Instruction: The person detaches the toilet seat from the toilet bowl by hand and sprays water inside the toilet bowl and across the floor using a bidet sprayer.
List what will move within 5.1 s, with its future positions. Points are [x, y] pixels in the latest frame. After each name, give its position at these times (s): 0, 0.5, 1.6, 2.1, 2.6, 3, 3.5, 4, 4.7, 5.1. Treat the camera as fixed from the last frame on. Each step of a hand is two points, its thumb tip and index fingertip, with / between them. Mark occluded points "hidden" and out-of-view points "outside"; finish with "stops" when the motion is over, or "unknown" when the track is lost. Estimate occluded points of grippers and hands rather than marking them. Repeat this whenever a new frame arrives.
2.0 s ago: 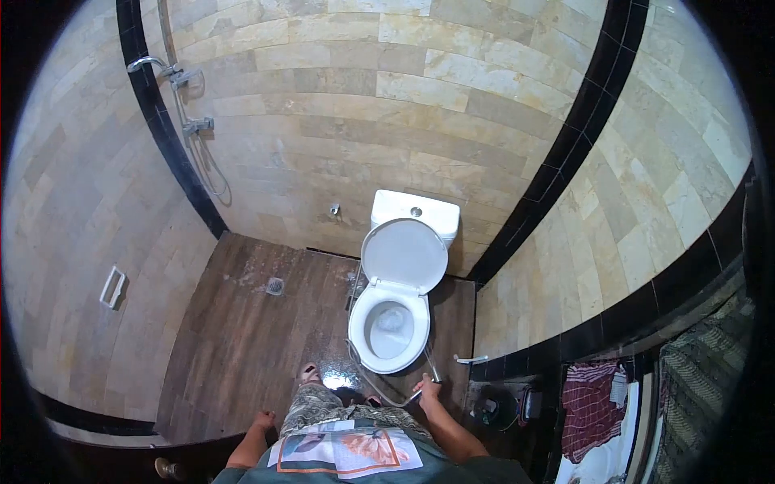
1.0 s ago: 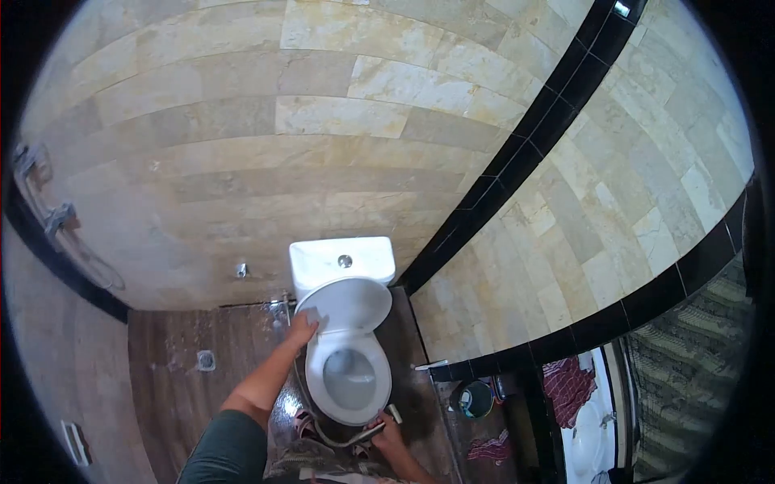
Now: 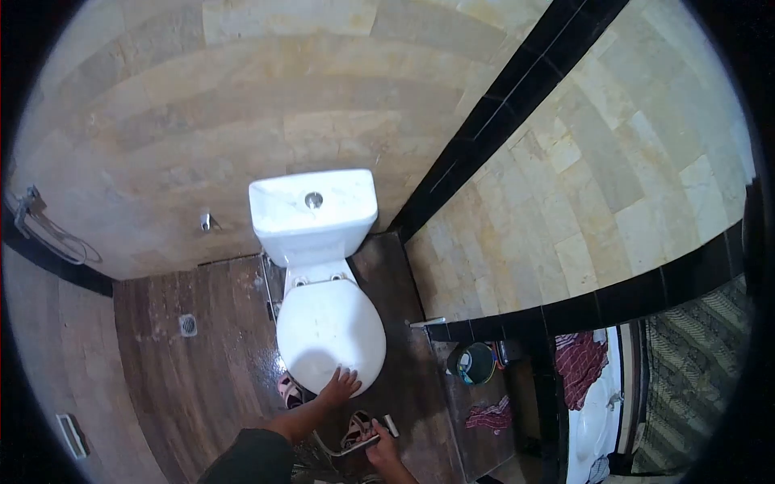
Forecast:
chrome bidet sprayer: [385, 431] [402, 433] [404, 391] [423, 404] [425, 392] [416, 405] [407, 417] [375, 417] [321, 456] [333, 443]
left hand: [349, 392]/[358, 381] [351, 389]/[357, 379] [251, 443]/[249, 442] outside outside outside outside outside outside outside
right hand: [377, 421]/[376, 432] [396, 425]/[394, 435] [396, 381]/[396, 392] [413, 396]/[414, 403] [411, 383]/[413, 396] [406, 396]/[404, 409] [395, 408]/[395, 420] [364, 421]/[367, 419] [301, 457]/[317, 462] [320, 447]/[333, 448]

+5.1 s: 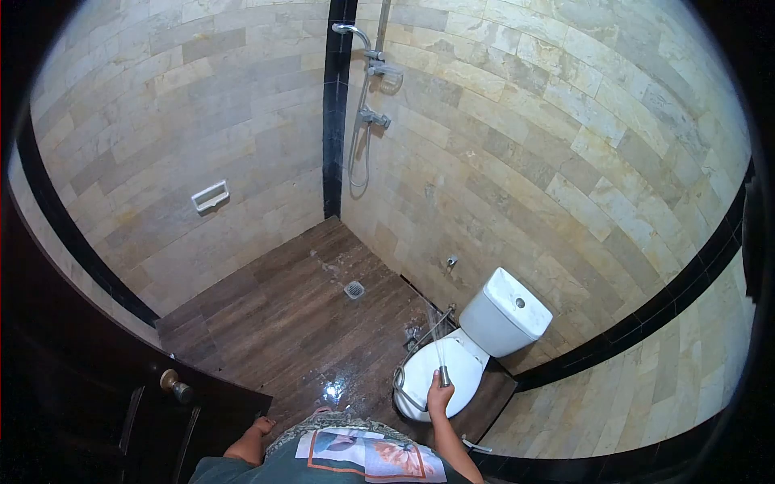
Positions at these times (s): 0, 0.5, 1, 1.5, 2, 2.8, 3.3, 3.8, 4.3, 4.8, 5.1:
chrome bidet sprayer: [443, 379] [446, 406] [436, 386] [408, 381] [342, 365] [340, 326] [363, 241] [364, 262] [323, 245] [326, 310] [335, 369]
dark wooden door: [97, 387] [97, 387] [63, 377] [83, 380] [65, 335] [137, 306] [125, 333] [112, 372] [102, 429] stops
left hand: [274, 421]/[271, 426] [245, 402]/[234, 385] [194, 390]/[171, 374] [160, 358]/[148, 349] [128, 335]/[121, 328] [131, 312]/[118, 309] [246, 277]/[242, 278] [264, 228]/[263, 233] [297, 242]/[296, 245] [296, 253]/[294, 252] [305, 264]/[302, 264]
right hand: [437, 373]/[435, 384] [439, 400]/[440, 406] [428, 382]/[428, 392] [399, 378]/[400, 385] [336, 363]/[342, 366] [333, 322]/[340, 325] [354, 237]/[360, 246] [360, 253]/[361, 263] [322, 237]/[325, 243] [334, 302]/[328, 304] [342, 364]/[338, 364]

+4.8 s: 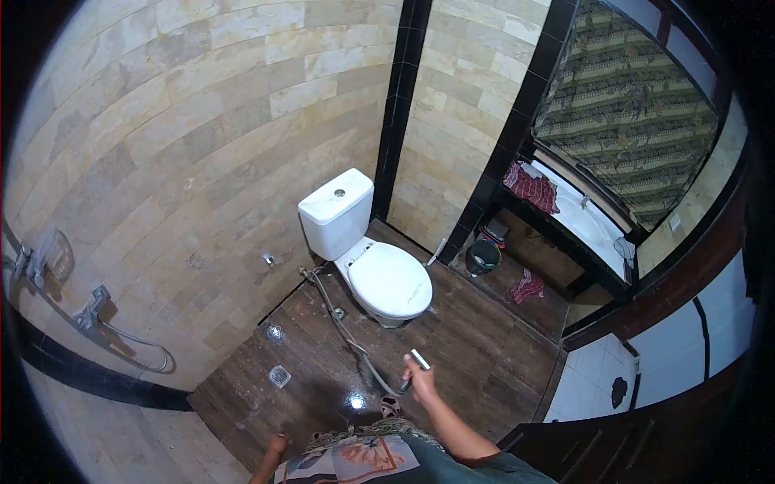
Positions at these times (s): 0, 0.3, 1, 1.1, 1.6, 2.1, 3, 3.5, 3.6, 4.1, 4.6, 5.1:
chrome bidet sprayer: [418, 363] [456, 347] [452, 304] [449, 308] [465, 310] [463, 334] [436, 348] [404, 375] [396, 373] [364, 408] [331, 453] [301, 472]
left hand: [289, 437]/[287, 440] [303, 424]/[302, 427] [313, 450]/[310, 450] [314, 451]/[311, 451] [315, 444]/[312, 446] [317, 440]/[314, 444] [322, 449]/[317, 449] [334, 476]/[333, 480] [337, 483]/outside outside outside outside
right hand: [407, 358]/[407, 365] [449, 342]/[448, 346] [446, 303]/[445, 310] [443, 307]/[443, 317] [458, 308]/[458, 317] [458, 331]/[458, 339] [434, 346]/[439, 349] [409, 373]/[408, 373] [402, 373]/[402, 372] [368, 410]/[368, 407] [335, 454]/[335, 452] [306, 472]/[306, 470]

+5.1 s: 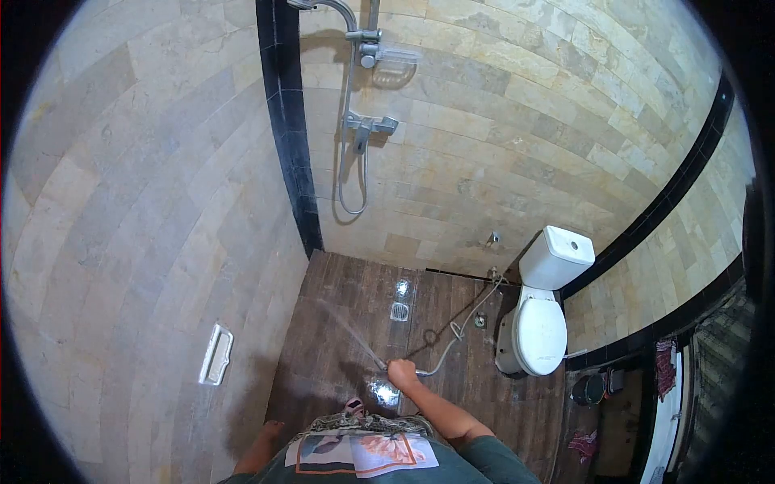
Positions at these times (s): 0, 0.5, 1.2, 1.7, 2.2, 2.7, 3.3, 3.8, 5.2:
chrome bidet sprayer: [387, 367] [390, 348] [440, 335] [468, 348] [483, 365] [498, 393] [514, 392] [587, 358] [621, 276]
left hand: [284, 425]/[280, 425] [285, 421]/[282, 422] [287, 417]/[283, 416] [287, 416]/[284, 417] [289, 415]/[285, 416] [298, 409]/[297, 405] [413, 375]/[407, 377] [494, 361]/[489, 360] [543, 252]/[540, 255]
right hand: [392, 370]/[391, 369] [393, 350]/[392, 348] [435, 339]/[437, 337] [463, 351]/[466, 351] [479, 365]/[485, 368] [494, 389]/[496, 394] [513, 387]/[511, 392] [585, 351]/[582, 357] [623, 274]/[617, 275]

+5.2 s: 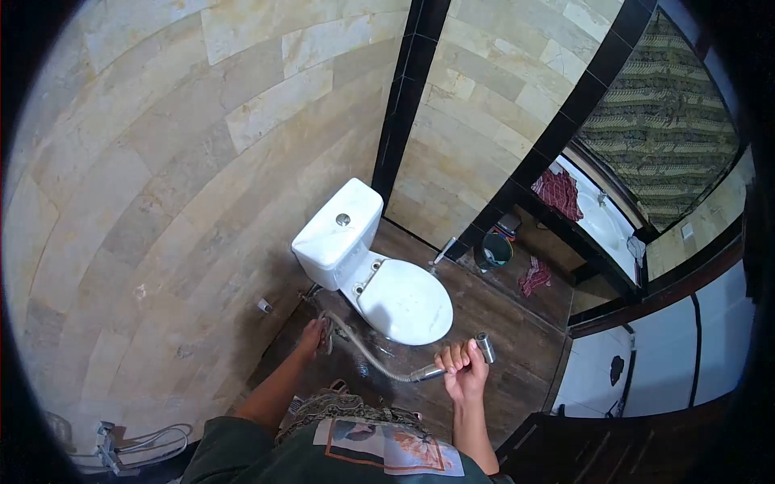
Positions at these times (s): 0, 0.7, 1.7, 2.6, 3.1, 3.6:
chrome bidet sprayer: [475, 353] [469, 357] [265, 310] [256, 313] [257, 320] [258, 325]
left hand: [323, 320]/[325, 326] [338, 337]/[342, 331] [285, 326]/[280, 322] [267, 310]/[264, 308] [268, 311]/[259, 312] [270, 323]/[263, 319]
right hand: [476, 341]/[469, 362] [460, 340]/[454, 356] [376, 372]/[376, 366] [378, 396]/[377, 395] [377, 399]/[377, 399] [392, 398]/[392, 399]

